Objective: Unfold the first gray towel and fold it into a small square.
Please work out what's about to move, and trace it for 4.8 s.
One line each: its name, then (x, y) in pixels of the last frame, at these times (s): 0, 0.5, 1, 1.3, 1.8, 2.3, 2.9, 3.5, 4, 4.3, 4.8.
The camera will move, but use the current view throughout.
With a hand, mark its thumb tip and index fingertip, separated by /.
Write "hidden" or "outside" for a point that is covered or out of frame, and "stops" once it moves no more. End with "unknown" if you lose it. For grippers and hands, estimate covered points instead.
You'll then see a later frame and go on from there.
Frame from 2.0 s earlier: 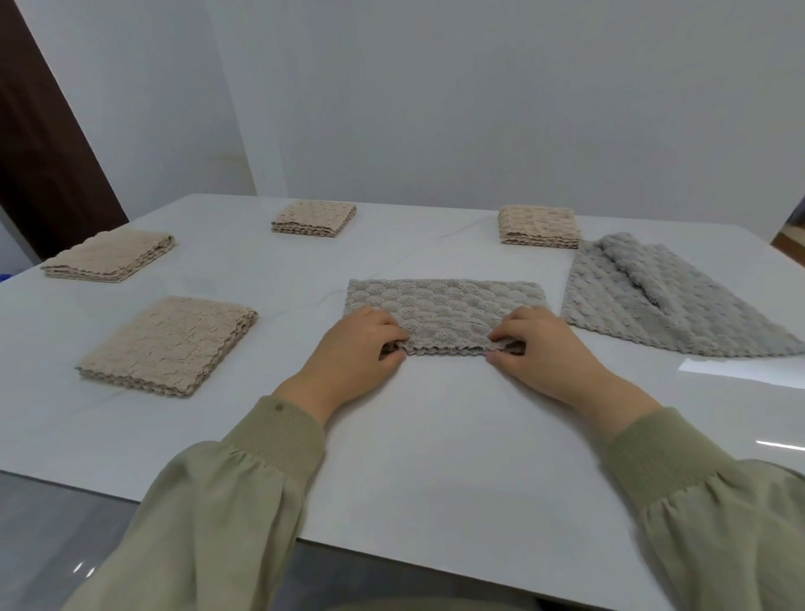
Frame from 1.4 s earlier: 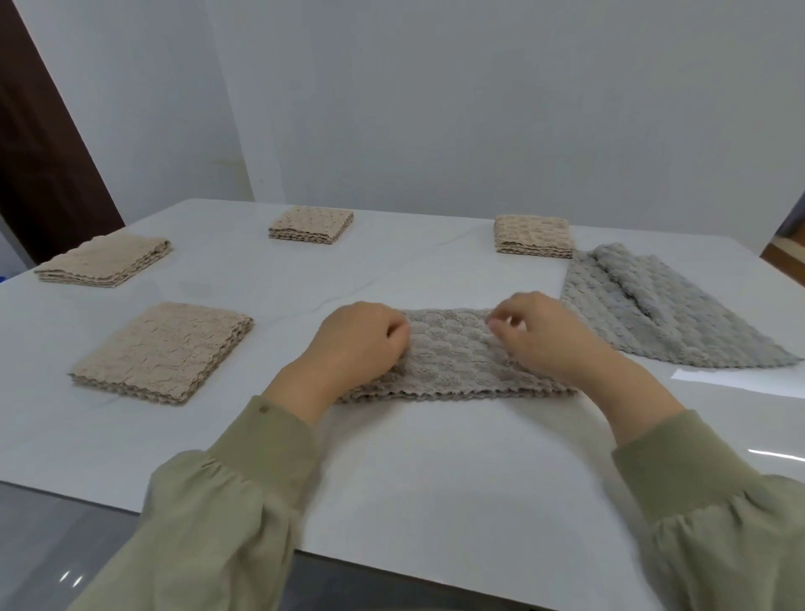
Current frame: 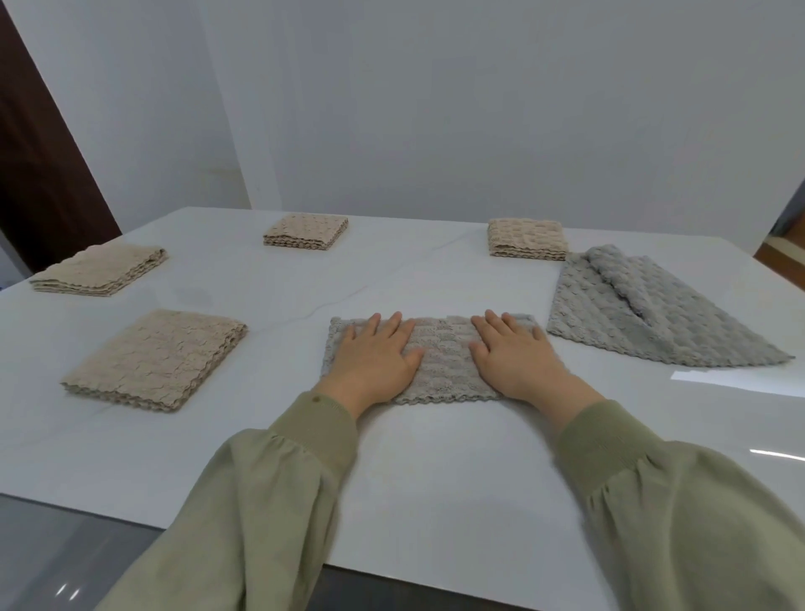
gray textured towel: (444, 358) (444, 358) (451, 358) (462, 396) (467, 421) (469, 421) (469, 414) (442, 372) (432, 330) (423, 338) (425, 340)
left hand: (420, 342)/(413, 313) (423, 318)/(416, 291) (423, 333)/(401, 304) (434, 324)/(431, 340) (430, 331)/(431, 331) (418, 313)/(404, 288) (417, 324)/(406, 295) (395, 284)/(408, 277) (392, 308)/(394, 299) (376, 337)/(379, 314) (383, 355)/(387, 324)
right hand: (473, 336)/(474, 311) (527, 305)/(525, 309) (523, 322)/(522, 319) (541, 296)/(533, 292) (455, 303)/(445, 288) (487, 320)/(497, 314) (484, 316)/(485, 296) (487, 284)/(480, 286) (486, 305)/(477, 301) (463, 341)/(458, 342) (473, 352)/(465, 347)

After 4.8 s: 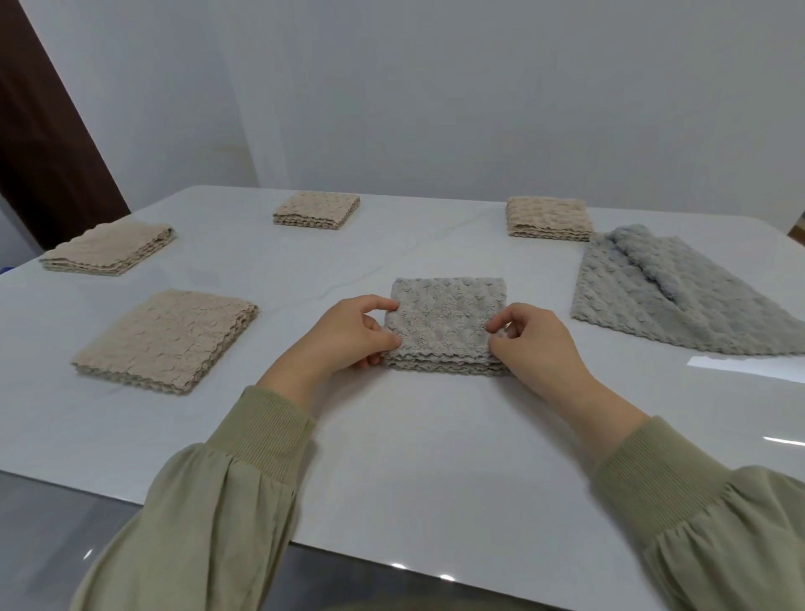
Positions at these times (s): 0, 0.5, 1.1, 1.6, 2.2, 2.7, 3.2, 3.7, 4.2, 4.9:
left hand: (400, 338)/(403, 306) (401, 345)/(405, 312) (410, 272)/(400, 266) (407, 270)/(410, 260) (430, 313)/(439, 283) (434, 319)/(443, 284) (433, 319)/(444, 285) (435, 321)/(441, 285) (434, 322)/(432, 282) (419, 314)/(404, 286)
right hand: (495, 337)/(487, 331) (493, 298)/(490, 281) (429, 320)/(438, 279) (479, 290)/(485, 268) (495, 312)/(486, 282) (499, 303)/(488, 305) (505, 300)/(488, 301) (506, 295)/(490, 294) (465, 307)/(473, 287) (494, 302)/(504, 287)

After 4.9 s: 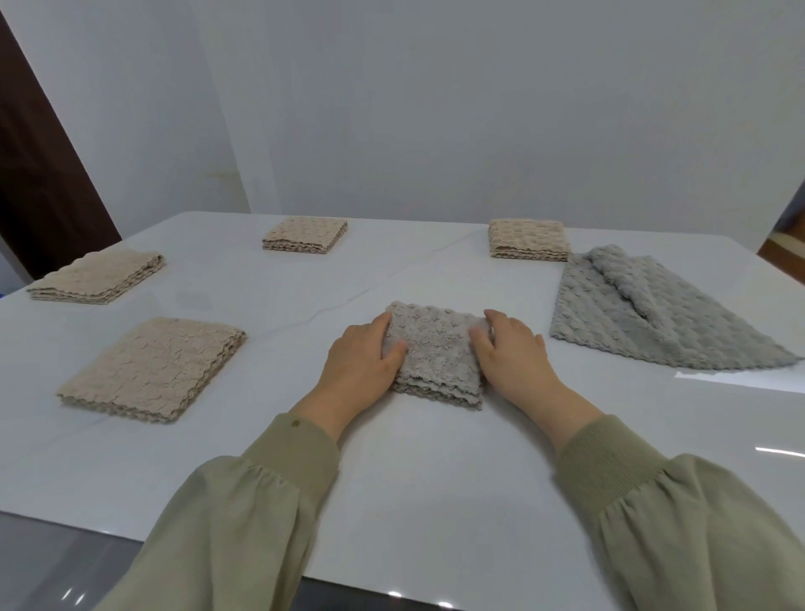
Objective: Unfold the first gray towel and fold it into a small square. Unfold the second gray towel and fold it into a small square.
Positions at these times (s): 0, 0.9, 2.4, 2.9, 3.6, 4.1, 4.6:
gray textured towel: (435, 352) (563, 398) stops
gray textured towel: (648, 314) (648, 314) outside outside outside outside outside
left hand: (402, 337)/(388, 309) (531, 376)/(499, 321) (737, 357)/(705, 352) (783, 365)/(785, 361) (783, 427)/(733, 383) (706, 335)/(671, 306) (643, 328)/(644, 325)
right hand: (474, 324)/(485, 309) (580, 374)/(579, 341) (794, 345)/(803, 367) outside/(789, 351) outside outside outside

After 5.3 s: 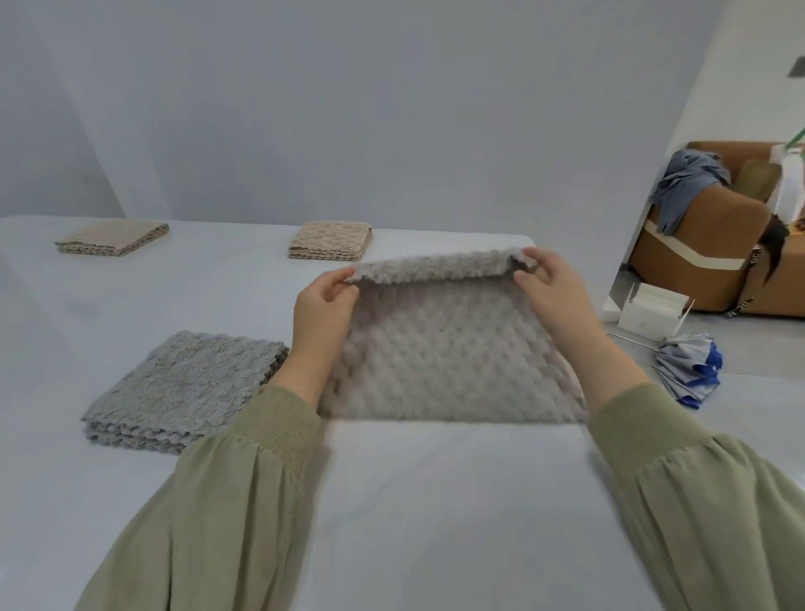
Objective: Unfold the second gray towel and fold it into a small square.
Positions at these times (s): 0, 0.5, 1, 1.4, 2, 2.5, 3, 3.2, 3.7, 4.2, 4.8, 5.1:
gray textured towel: (447, 343) (452, 357) (446, 358) (448, 352) (448, 354) (448, 353) (457, 353) (455, 349) (449, 369) (449, 369) (470, 370) (462, 371)
left hand: (351, 285)/(357, 266) (337, 321)/(345, 309) (344, 357)/(362, 354) (344, 325)/(354, 306) (337, 355)/(348, 353) (339, 369)/(347, 366) (373, 344)/(378, 322) (418, 371)/(415, 338) (422, 341)/(422, 319) (402, 348)/(390, 321) (458, 368)/(439, 332) (395, 340)/(385, 317)
right hand: (520, 268)/(521, 250) (569, 312)/(559, 320) (556, 355)/(539, 353) (569, 311)/(559, 292) (579, 355)/(559, 345) (579, 366)/(559, 357) (557, 341)/(552, 320) (479, 358)/(482, 343) (448, 334)/(447, 313) (518, 336)/(529, 315) (529, 339)/(540, 324) (534, 333)/(528, 318)

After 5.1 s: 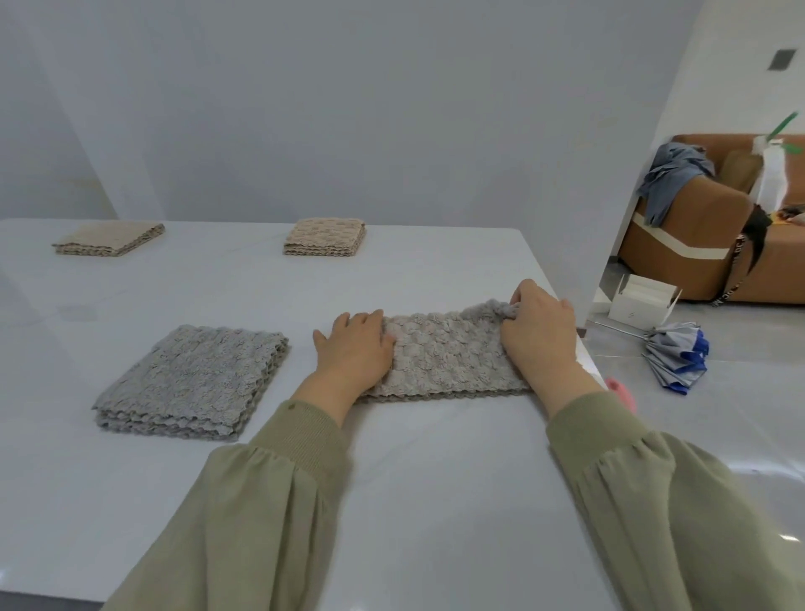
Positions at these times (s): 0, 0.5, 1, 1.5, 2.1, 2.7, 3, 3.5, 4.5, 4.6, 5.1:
gray textured towel: (453, 355) (459, 419) (430, 395) (423, 385) (423, 385) (428, 402) (428, 405) (427, 399) (427, 394) stops
left hand: (389, 329)/(379, 308) (411, 341)/(393, 369) (383, 323)/(381, 302) (413, 393)/(407, 350) (390, 357)/(392, 344) (378, 290)/(372, 310) (387, 293)/(377, 296) (381, 298)/(377, 265) (386, 302)/(389, 285) (384, 302)/(388, 285) (380, 297)/(386, 282)
right hand: (521, 318)/(515, 305) (491, 312)/(474, 297) (469, 311)/(474, 273) (431, 383)/(438, 350) (455, 356)/(456, 348) (462, 295)/(474, 299) (458, 304)/(463, 304) (445, 301)/(453, 271) (462, 300)/(457, 286) (468, 302)/(458, 287) (453, 284)/(450, 280)

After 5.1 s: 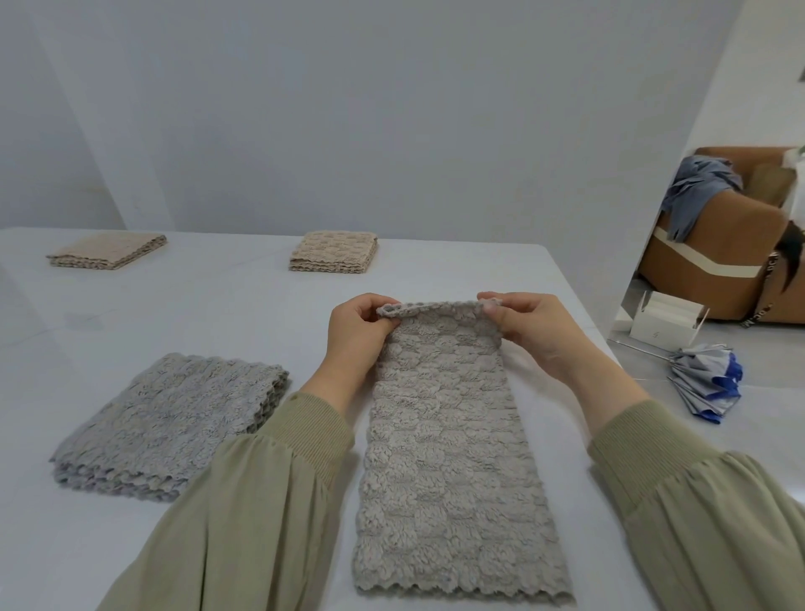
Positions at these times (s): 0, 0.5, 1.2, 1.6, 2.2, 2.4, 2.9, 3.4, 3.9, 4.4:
gray textured towel: (447, 438) (445, 439) (449, 424) (458, 365) (460, 259) (461, 289) (442, 331) (440, 388) (440, 393) (442, 416)
left hand: (396, 324)/(403, 308) (389, 317)/(400, 303) (416, 287)/(408, 287) (422, 209)/(414, 216) (376, 39)/(380, 41) (360, 32)/(369, 1) (354, 100)/(338, 116) (368, 267)/(365, 281) (383, 304)/(387, 318) (374, 412)/(390, 403)
right hand: (480, 311)/(477, 307) (478, 322)/(479, 319) (484, 277)/(488, 267) (499, 203)/(504, 189) (557, 45)/outside (579, 30)/outside (538, 88)/(542, 75) (489, 249)/(487, 262) (498, 306)/(490, 319) (508, 407)/(504, 418)

